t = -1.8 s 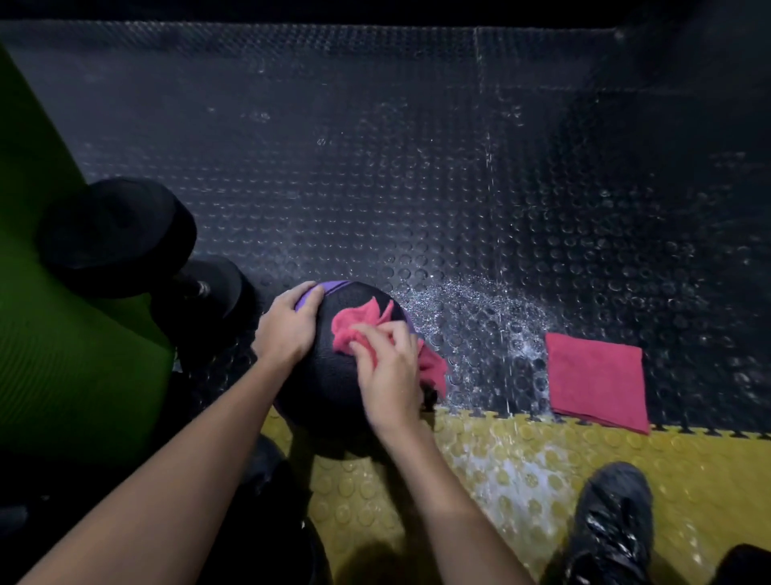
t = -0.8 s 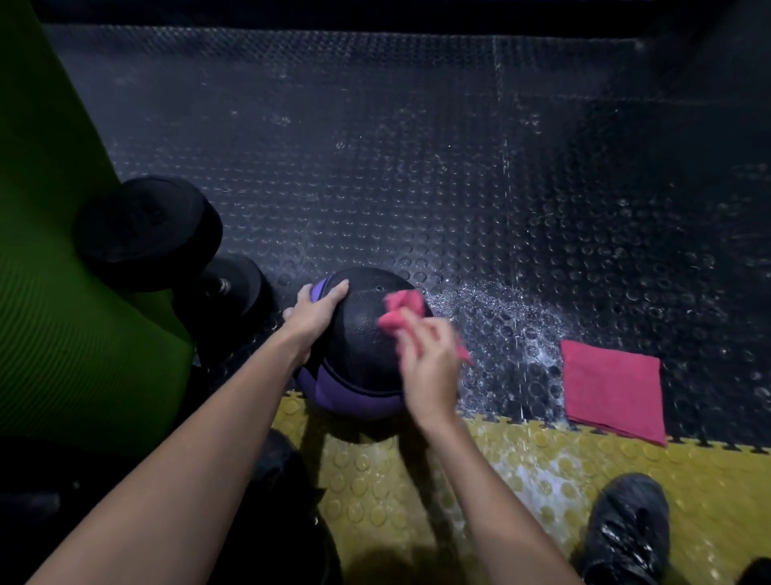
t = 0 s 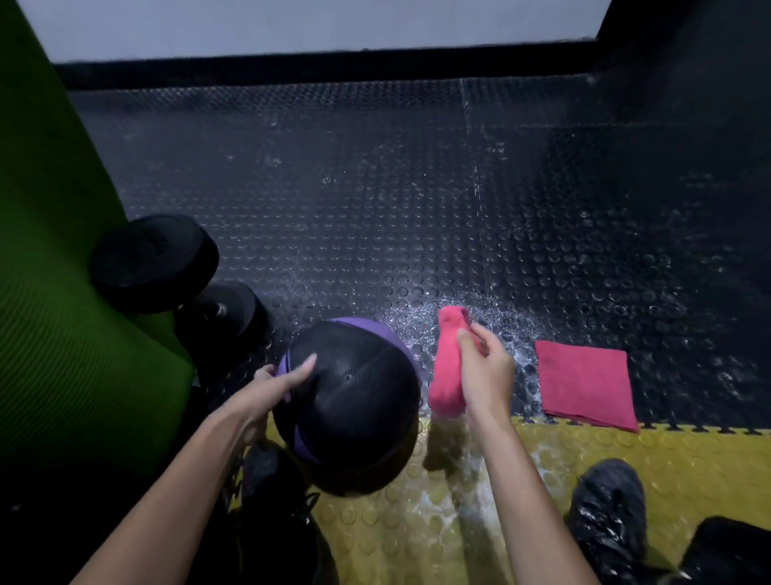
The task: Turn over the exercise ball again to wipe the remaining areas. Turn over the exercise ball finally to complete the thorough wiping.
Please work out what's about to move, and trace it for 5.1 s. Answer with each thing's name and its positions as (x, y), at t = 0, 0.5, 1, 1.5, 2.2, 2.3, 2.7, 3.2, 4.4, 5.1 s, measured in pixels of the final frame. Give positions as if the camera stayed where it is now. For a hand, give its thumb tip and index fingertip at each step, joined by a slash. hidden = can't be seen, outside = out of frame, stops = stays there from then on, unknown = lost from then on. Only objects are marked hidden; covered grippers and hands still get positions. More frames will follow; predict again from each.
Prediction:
purple and black medicine ball: (348, 393) (338, 416) (363, 420) (355, 411) (315, 362) (313, 360) (299, 359) (307, 355) (370, 419) (367, 423)
crumpled pink cloth: (449, 363) (385, 380) (425, 386) (416, 383) (441, 384) (433, 385) (327, 341) (345, 332) (430, 392) (407, 380)
left hand: (327, 351)/(284, 365) (292, 373)/(282, 360) (372, 379)/(362, 360) (363, 365)/(362, 339) (312, 324)/(295, 299) (303, 318)/(287, 298) (286, 305)/(262, 301) (290, 302)/(263, 297) (371, 351)/(341, 338) (364, 377)/(334, 352)
right hand: (460, 327)/(463, 316) (393, 352)/(390, 351) (421, 352)/(417, 356) (416, 347)/(414, 350) (447, 348)/(437, 347) (439, 349)/(429, 348) (319, 336)/(325, 319) (330, 327)/(347, 320) (431, 366)/(427, 368) (400, 353)/(393, 347)

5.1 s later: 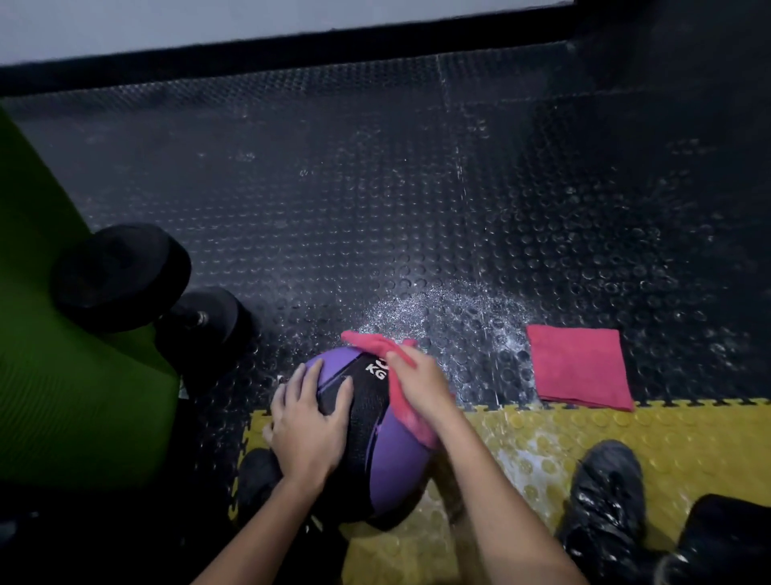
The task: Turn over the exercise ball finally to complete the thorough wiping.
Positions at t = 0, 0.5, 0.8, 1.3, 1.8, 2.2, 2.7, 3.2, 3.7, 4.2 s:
purple and black medicine ball: (357, 432) (321, 373) (308, 363) (315, 373) (299, 414) (329, 405) (337, 420) (345, 432) (365, 436) (372, 433)
crumpled pink cloth: (396, 381) (438, 405) (414, 407) (416, 402) (400, 405) (387, 381) (372, 361) (372, 370) (389, 374) (421, 387)
left hand: (349, 385)/(319, 358) (320, 331)/(308, 300) (294, 307)/(279, 293) (274, 342)/(231, 368) (253, 348)/(239, 353) (262, 355)/(272, 340) (317, 374)/(303, 353) (287, 393)/(275, 380) (339, 392)/(327, 374) (358, 391)/(350, 369)
right hand: (388, 355)/(380, 348) (433, 364)/(418, 369) (409, 369)/(396, 374) (412, 366)/(399, 367) (394, 369)/(384, 374) (373, 386)/(381, 370) (338, 362)/(344, 344) (350, 370)/(355, 352) (380, 362)/(378, 349) (418, 349)/(414, 347)

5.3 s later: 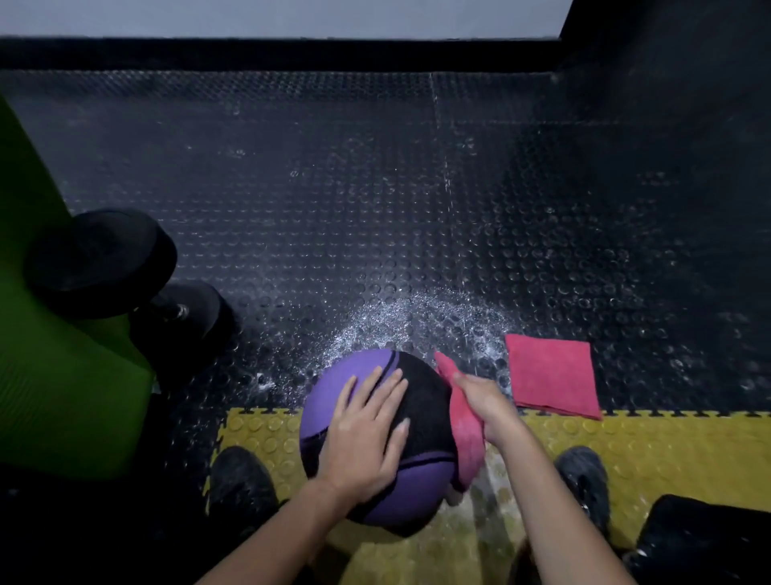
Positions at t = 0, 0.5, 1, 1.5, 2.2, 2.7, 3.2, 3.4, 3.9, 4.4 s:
purple and black medicine ball: (381, 438) (344, 401) (330, 388) (334, 360) (334, 374) (327, 428) (326, 462) (348, 458) (357, 462) (368, 461)
crumpled pink cloth: (464, 425) (397, 372) (370, 332) (371, 318) (413, 376) (419, 412) (354, 386) (404, 394) (391, 370) (395, 370)
left hand: (406, 416)/(406, 385) (316, 342)/(308, 323) (287, 328)/(287, 316) (328, 293)/(316, 287) (276, 359)/(256, 371) (287, 363)/(256, 375) (303, 424)/(268, 401) (342, 416)/(310, 400) (359, 440)/(342, 389) (389, 430)/(368, 392)
right hand: (450, 376)/(445, 379) (398, 337)/(392, 337) (340, 333)/(345, 325) (349, 330)/(357, 314) (433, 348)/(427, 352) (427, 380)/(421, 378) (345, 378)/(343, 362) (393, 376)/(388, 375) (373, 373)/(367, 370) (386, 367)/(380, 363)

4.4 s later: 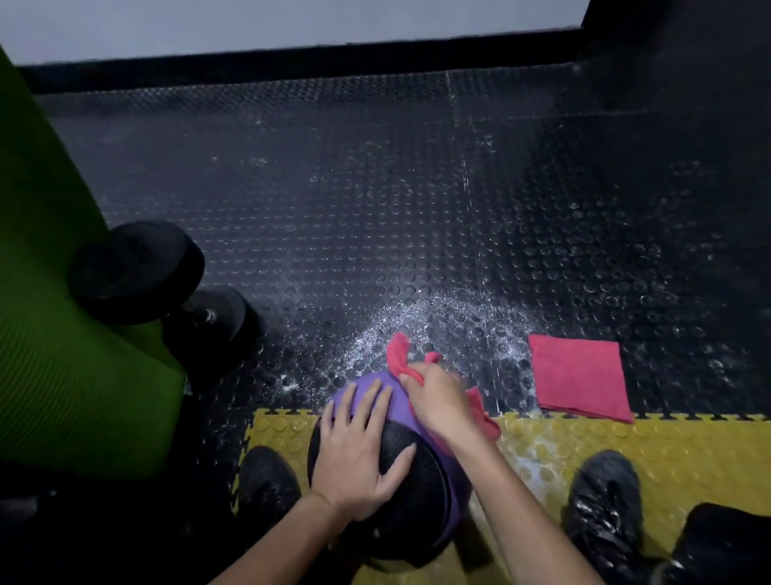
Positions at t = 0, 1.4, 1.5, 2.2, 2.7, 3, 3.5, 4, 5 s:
purple and black medicine ball: (389, 463) (388, 454) (377, 445) (370, 431) (360, 437) (329, 421) (328, 402) (335, 395) (402, 400)
crumpled pink cloth: (414, 373) (475, 419) (457, 409) (407, 358) (426, 420) (432, 399) (386, 365) (393, 384) (458, 353)
left hand: (409, 433)/(388, 394) (384, 408)/(381, 350) (369, 391)/(350, 353) (335, 378)/(331, 354) (318, 377)/(324, 361) (312, 375)/(305, 355) (318, 337)/(307, 327) (331, 325)/(318, 319) (423, 348)/(402, 320)
right hand: (406, 370)/(400, 365) (466, 375)/(468, 362) (450, 372)/(449, 359) (390, 365)/(386, 358) (412, 371)/(406, 380) (429, 365)/(419, 367) (380, 349)/(379, 347) (377, 374)/(392, 366) (453, 344)/(453, 336)

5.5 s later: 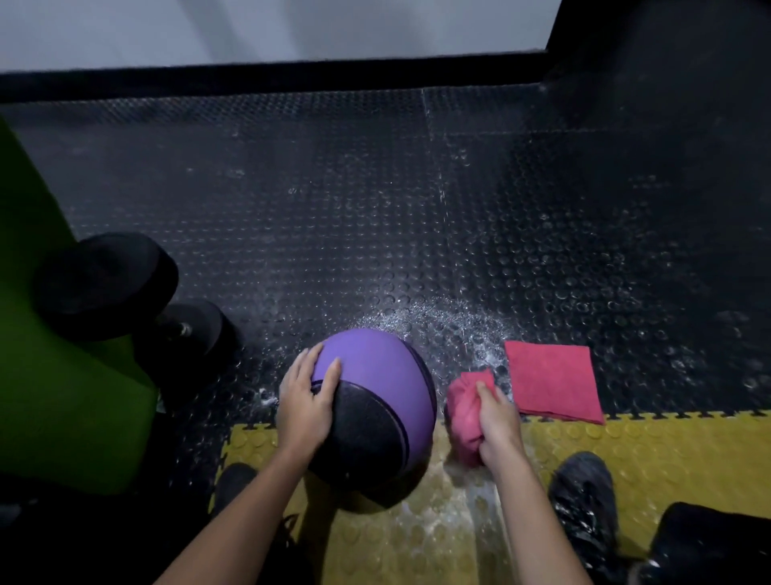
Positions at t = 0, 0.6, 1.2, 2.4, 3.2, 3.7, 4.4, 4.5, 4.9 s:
purple and black medicine ball: (367, 405) (366, 385) (365, 363) (362, 478) (387, 496) (336, 463) (331, 441) (332, 438) (340, 395)
crumpled pink cloth: (466, 413) (445, 407) (426, 403) (407, 403) (444, 429) (458, 414) (377, 373) (375, 374) (439, 396)
left hand: (341, 359)/(323, 344) (328, 335)/(299, 327) (356, 303)/(344, 291) (299, 404)/(307, 411) (383, 412)/(368, 391) (345, 406)/(342, 379) (326, 375)/(318, 355) (325, 365)/(317, 353) (369, 376)/(367, 331)
right hand: (476, 385)/(474, 380) (453, 377)/(447, 370) (442, 360)/(438, 361) (399, 389)/(393, 382) (425, 401)/(422, 394) (452, 384)/(449, 376) (371, 369)/(363, 366) (372, 371)/(364, 362) (434, 364)/(429, 361)

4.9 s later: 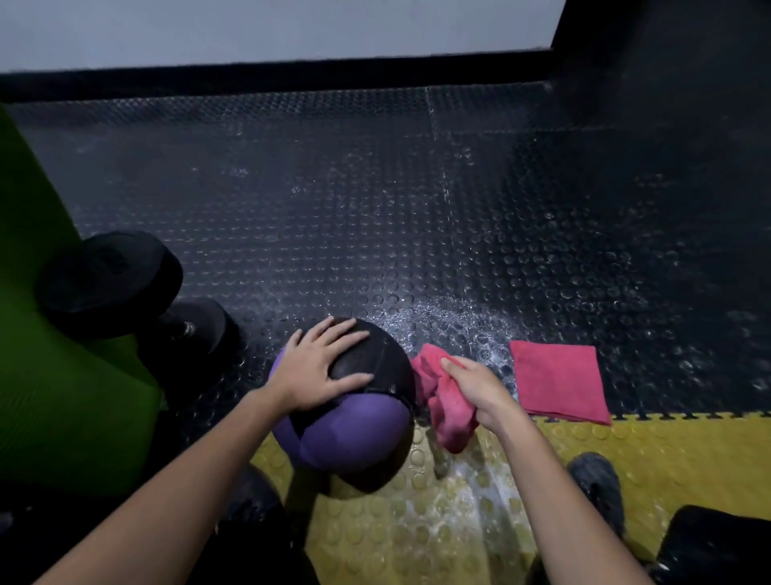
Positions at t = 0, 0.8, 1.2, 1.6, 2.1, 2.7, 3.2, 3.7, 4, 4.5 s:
purple and black medicine ball: (343, 394) (343, 365) (343, 362) (347, 369) (345, 372) (340, 441) (339, 479) (383, 475) (441, 467) (429, 471)
crumpled pink cloth: (443, 396) (379, 323) (379, 334) (390, 343) (440, 399) (445, 407) (432, 433) (469, 440) (514, 423) (486, 403)
left hand: (373, 376)/(370, 330) (349, 302)/(323, 291) (354, 305)/(331, 294) (346, 314)/(319, 300) (336, 316)/(306, 306) (265, 379)/(250, 396) (282, 404)/(259, 424) (348, 391)/(332, 389) (429, 415)/(408, 378) (407, 401)/(390, 382)
right hand: (439, 363)/(433, 360) (365, 329)/(366, 314) (355, 353)/(357, 327) (367, 347)/(373, 329) (451, 368)/(450, 370) (457, 362)/(450, 367) (423, 391)/(418, 391) (452, 396)/(453, 391) (501, 382)/(501, 373) (478, 393)/(477, 390)

